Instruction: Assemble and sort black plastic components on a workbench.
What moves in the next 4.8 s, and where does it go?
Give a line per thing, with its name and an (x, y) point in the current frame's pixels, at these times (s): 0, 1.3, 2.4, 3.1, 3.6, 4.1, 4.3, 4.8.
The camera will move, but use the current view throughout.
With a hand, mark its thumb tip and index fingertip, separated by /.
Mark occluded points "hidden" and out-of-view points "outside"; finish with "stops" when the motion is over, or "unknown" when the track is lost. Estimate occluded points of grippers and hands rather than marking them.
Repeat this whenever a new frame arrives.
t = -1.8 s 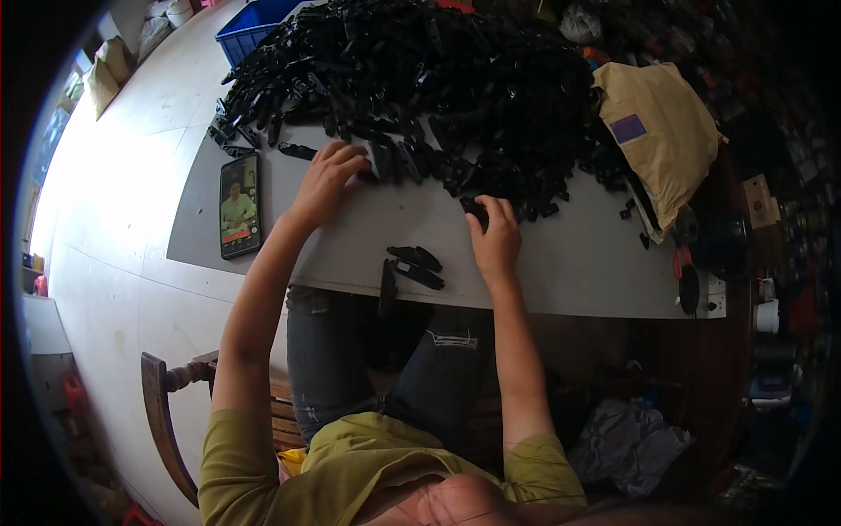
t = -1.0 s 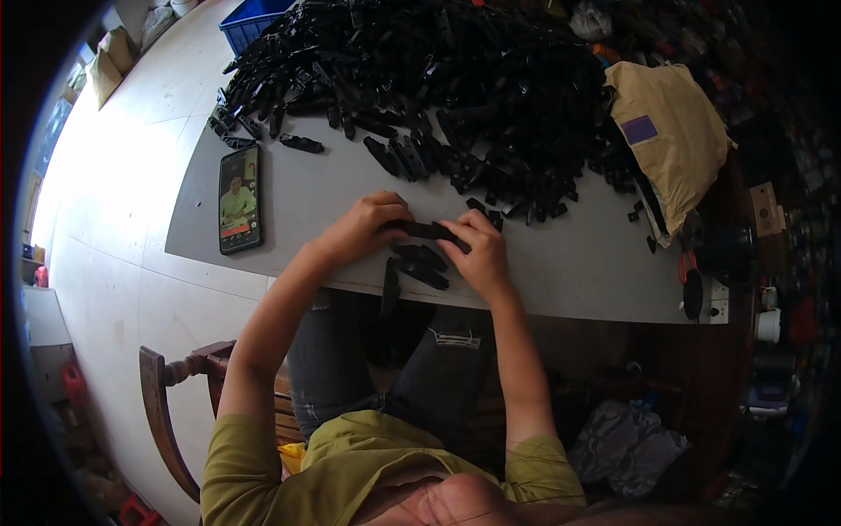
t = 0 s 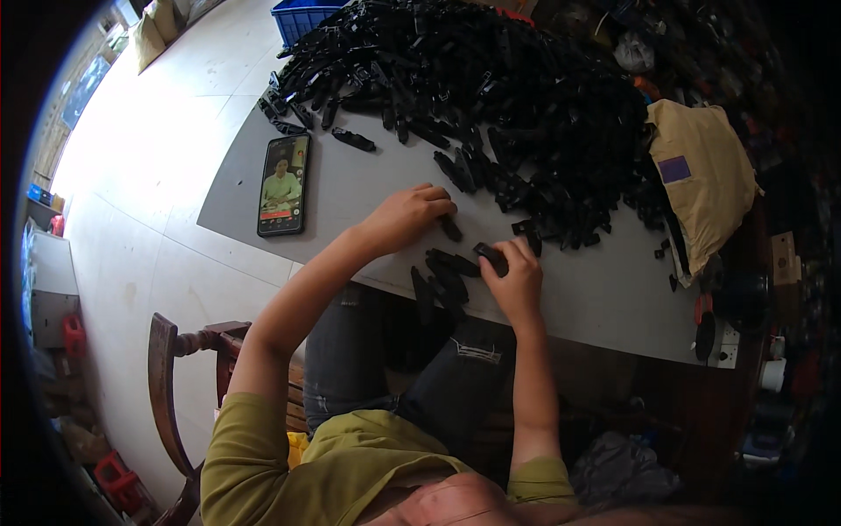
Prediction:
long black plastic clip: (448, 226) (455, 272) stops
long black plastic clip: (452, 171) (454, 224) (466, 255) (465, 263) stops
long black plastic clip: hidden hidden hidden (475, 229) (481, 235) (479, 255) stops
small black plastic cap: hidden hidden hidden (530, 235) (512, 250) hidden hidden hidden
long black plastic clip: hidden hidden hidden hidden hidden (484, 175) (468, 193) (472, 227)
small black plastic cap: hidden hidden hidden hidden hidden (512, 204) (507, 217) (500, 236)
left hand: (438, 221)/(451, 209) (447, 225)/(452, 202) (443, 250)/(459, 239) (467, 230)/(479, 217) (463, 238)/(475, 224) (470, 188)/(486, 168) (456, 191)/(465, 178) (464, 233)/(472, 215)
right hand: (486, 258)/(495, 248) (521, 239)/(523, 217) (495, 246)/(499, 229) (521, 238)/(524, 218) (500, 254)/(504, 234) (520, 219)/(518, 201) (512, 219)/(512, 206) (491, 238)/(496, 220)

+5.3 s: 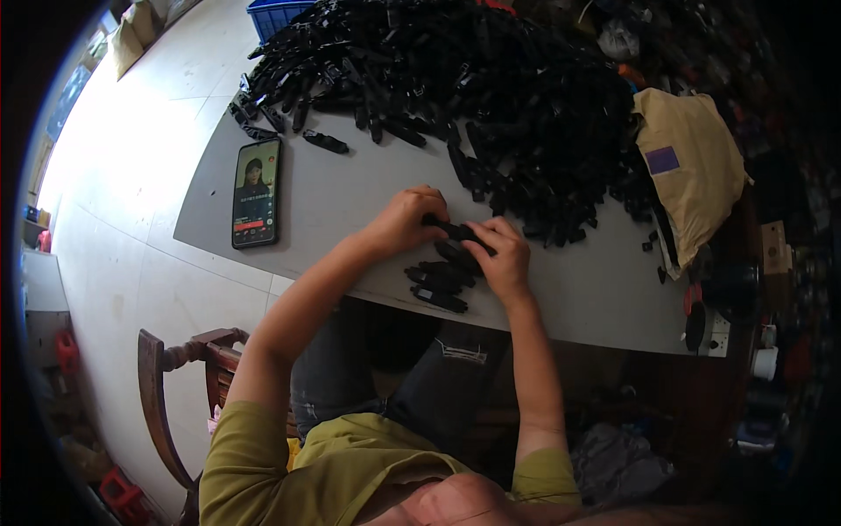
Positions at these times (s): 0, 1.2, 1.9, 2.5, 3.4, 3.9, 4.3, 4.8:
long black plastic clip: hidden (441, 217) (420, 309) hidden hidden hidden hidden hidden
long black plastic clip: hidden hidden hidden (458, 183) (440, 275) (401, 278) (407, 289) (417, 314)
small black plastic cap: hidden hidden hidden (482, 211) (445, 280) (439, 286) (447, 289) hidden
long black plastic clip: hidden hidden hidden (435, 171) (426, 223) stops
long black plastic clip: hidden hidden hidden (374, 154) (372, 186) stops
long black plastic clip: hidden hidden hidden (389, 134) (386, 160) stops
left hand: (439, 238)/(443, 223) (421, 222)/(428, 207) (390, 148)/(394, 109) (429, 200)/(450, 167) (409, 275)/(432, 260) (383, 277)/(394, 257) (393, 285)/(402, 268) (414, 243)/(418, 222)
right hand: (460, 244)/(465, 223) (464, 229)/(469, 210) (430, 312)/(435, 292) (476, 218)/(483, 202) (464, 295)/(462, 271) (444, 298)/(439, 278) (430, 296)/(440, 278) (487, 237)/(501, 220)

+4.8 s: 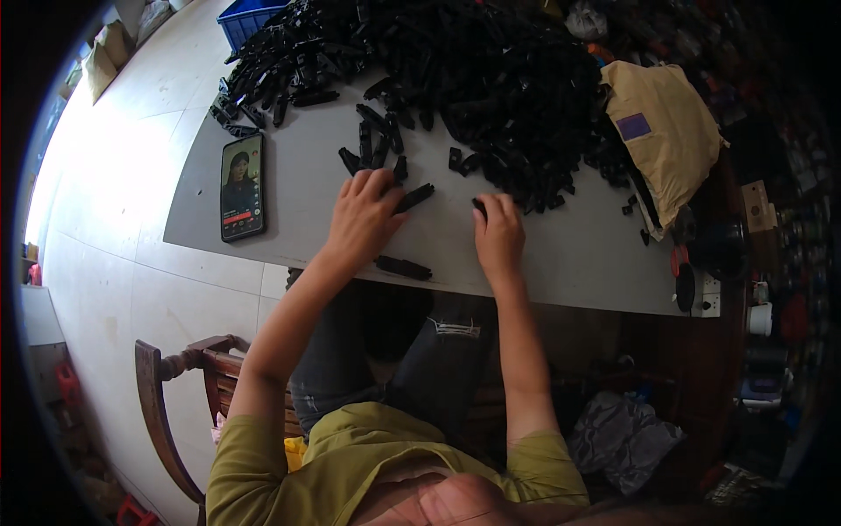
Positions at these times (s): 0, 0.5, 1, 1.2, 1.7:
long black plastic clip: (411, 199) (420, 241) (420, 254) stops
small black plastic cap: (480, 206) (455, 245) hidden hidden hidden
long black plastic clip: (375, 195) (375, 195) (375, 184) (388, 196) (420, 223)
small black plastic cap: (455, 159) (455, 159) (457, 156) (456, 173) (454, 221)
left hand: (399, 219)/(401, 199) (403, 247)/(406, 233) (401, 209)/(397, 189) (405, 196)/(412, 181) (407, 230)/(415, 211)
right hand: (469, 210)/(482, 192) (443, 253)/(443, 230) (445, 170)/(457, 155) (442, 169)/(447, 156) (448, 223)/(447, 205)

